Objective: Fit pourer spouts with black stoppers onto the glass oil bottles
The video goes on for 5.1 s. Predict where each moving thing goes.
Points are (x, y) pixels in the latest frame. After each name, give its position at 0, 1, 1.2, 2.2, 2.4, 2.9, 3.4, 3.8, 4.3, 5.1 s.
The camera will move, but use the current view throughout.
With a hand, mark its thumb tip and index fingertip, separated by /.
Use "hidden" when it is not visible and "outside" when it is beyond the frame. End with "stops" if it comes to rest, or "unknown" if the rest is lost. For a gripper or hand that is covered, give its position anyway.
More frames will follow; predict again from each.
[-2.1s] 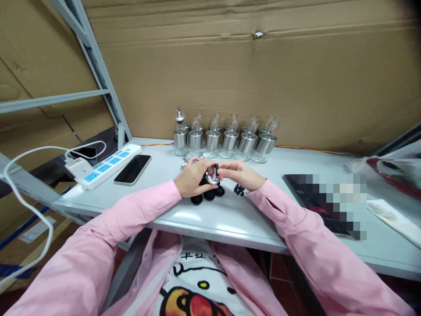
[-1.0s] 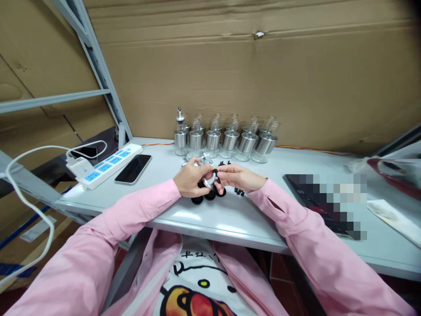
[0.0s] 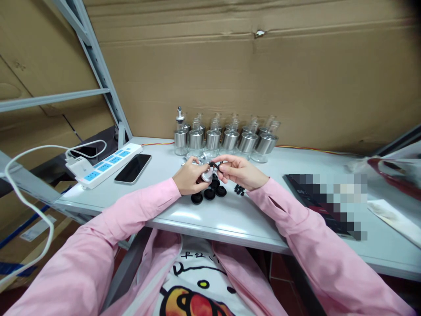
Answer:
left hand: (209, 181)/(207, 179) (207, 179)/(216, 154) (207, 179)/(218, 158) (207, 182)/(216, 156) (208, 182)/(216, 157) (209, 182)/(218, 161) (206, 185)/(215, 168) (207, 185)/(214, 169) (206, 187)/(217, 170) (208, 183)/(215, 164)
right hand: (220, 168)/(212, 163) (217, 171)/(210, 172) (217, 171)/(212, 173) (217, 169)/(215, 164) (217, 169)/(215, 163) (215, 172)/(209, 166) (216, 177)/(209, 176) (215, 182)/(206, 176) (213, 184)/(207, 179) (213, 175)/(208, 174)

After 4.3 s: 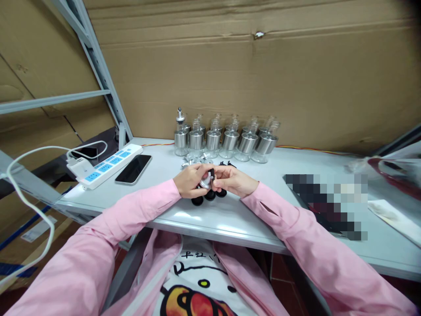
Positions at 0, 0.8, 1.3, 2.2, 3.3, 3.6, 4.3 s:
silver pourer spout with black lever and stopper: (207, 180) (208, 175) (223, 154) (242, 141) (244, 143) (241, 143) (236, 143)
glass oil bottle with steel sleeve: (196, 141) (196, 141) (196, 141) (230, 177) (226, 188) stops
left hand: (207, 188)/(217, 171) (208, 183)/(215, 164) (195, 130)/(193, 115) (244, 148)/(235, 138) (244, 164)/(233, 142) (244, 166)/(234, 143) (237, 162)/(234, 141)
right hand: (213, 184)/(207, 180) (214, 175)/(208, 174) (230, 150)/(222, 147) (249, 136)/(246, 138) (251, 136)/(253, 132) (246, 146)/(247, 133) (236, 158)/(236, 145)

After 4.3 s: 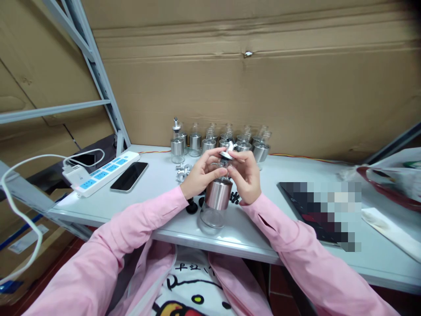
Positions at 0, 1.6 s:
silver pourer spout with black lever and stopper: (227, 153) (193, 125)
glass oil bottle with steel sleeve: (217, 196) (194, 147)
left hand: (228, 171)/(226, 151) (196, 134)/(192, 123)
right hand: (228, 167)/(228, 155) (238, 152)/(242, 143)

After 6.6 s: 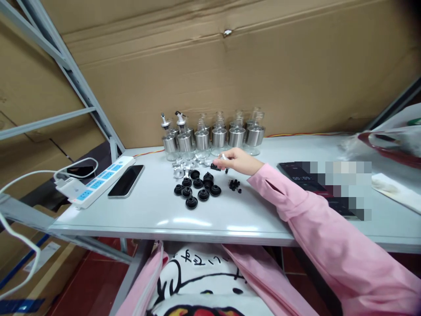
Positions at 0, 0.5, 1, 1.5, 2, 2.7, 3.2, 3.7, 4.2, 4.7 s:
silver pourer spout: (223, 158) (223, 158) (223, 159) (216, 165) (218, 174) (214, 175) (206, 176) stops
small black spout cap: hidden hidden hidden hidden hidden hidden (240, 191) (231, 181) (220, 167) (212, 163)
right hand: (211, 163)/(221, 170) (212, 161)/(222, 169) (211, 162)/(220, 170) (212, 157)/(220, 165) (213, 153)/(216, 162) (218, 152)/(217, 159) (240, 189)/(246, 186) (244, 189)/(247, 189) (220, 169)/(228, 164) (214, 162)/(216, 166)

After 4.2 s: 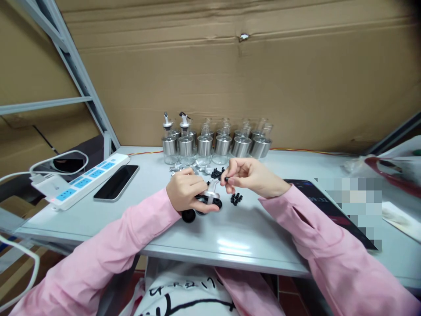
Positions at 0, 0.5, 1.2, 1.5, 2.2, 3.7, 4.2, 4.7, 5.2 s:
silver pourer spout: (211, 191) (212, 190) (213, 192) (213, 190) (212, 190) (215, 186) (223, 173) (226, 171) (226, 169)
small black spout cap: (226, 180) (218, 175) (221, 178) (221, 179) (220, 178) (223, 176) (230, 163) hidden hidden
left hand: (222, 211)/(199, 196) (222, 210)/(200, 196) (222, 211)/(200, 197) (222, 210)/(200, 196) (223, 214)/(200, 196) (219, 211)/(203, 193) (216, 211)/(216, 196) (211, 203)/(214, 199) (211, 204)/(212, 199)
right hand: (227, 183)/(235, 177) (221, 175)/(221, 178) (220, 173)/(224, 178) (218, 171)/(217, 176) (220, 180)/(211, 180) (216, 184)/(210, 182) (224, 168)/(217, 171) (226, 163)/(218, 168) (226, 160)/(222, 167)

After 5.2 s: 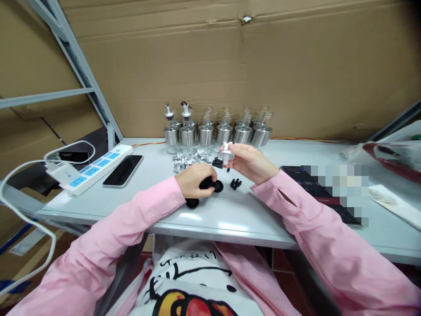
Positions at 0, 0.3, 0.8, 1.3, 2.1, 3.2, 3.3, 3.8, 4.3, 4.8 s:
silver pourer spout: (226, 154) (228, 153) (225, 161) (226, 161) (225, 160) (227, 149) (227, 151) (223, 156) (221, 160) (220, 162)
small black spout cap: hidden hidden (231, 147) (231, 148) (234, 148) (239, 142) (237, 144) (234, 149) (231, 151) (230, 152)
black ribbed stopper: (207, 183) (208, 177) (213, 164) (214, 160) (213, 157) (215, 164) (215, 164) (215, 166) stops
left hand: (212, 188)/(213, 183) (212, 180)/(213, 176) (208, 168)/(210, 166) (207, 166)/(212, 164) (208, 163)/(206, 162) (213, 169)/(210, 168) (213, 169)/(210, 168) (212, 173)/(217, 154) (211, 174)/(219, 159) (212, 174)/(218, 161)
right hand: (226, 145)/(223, 152) (227, 144)/(223, 148) (223, 152)/(219, 157) (226, 154)/(220, 157) (227, 153)/(220, 155) (229, 147)/(225, 147) (228, 150)/(223, 148) (223, 157)/(219, 153) (220, 159)/(217, 155) (221, 160)/(218, 158)

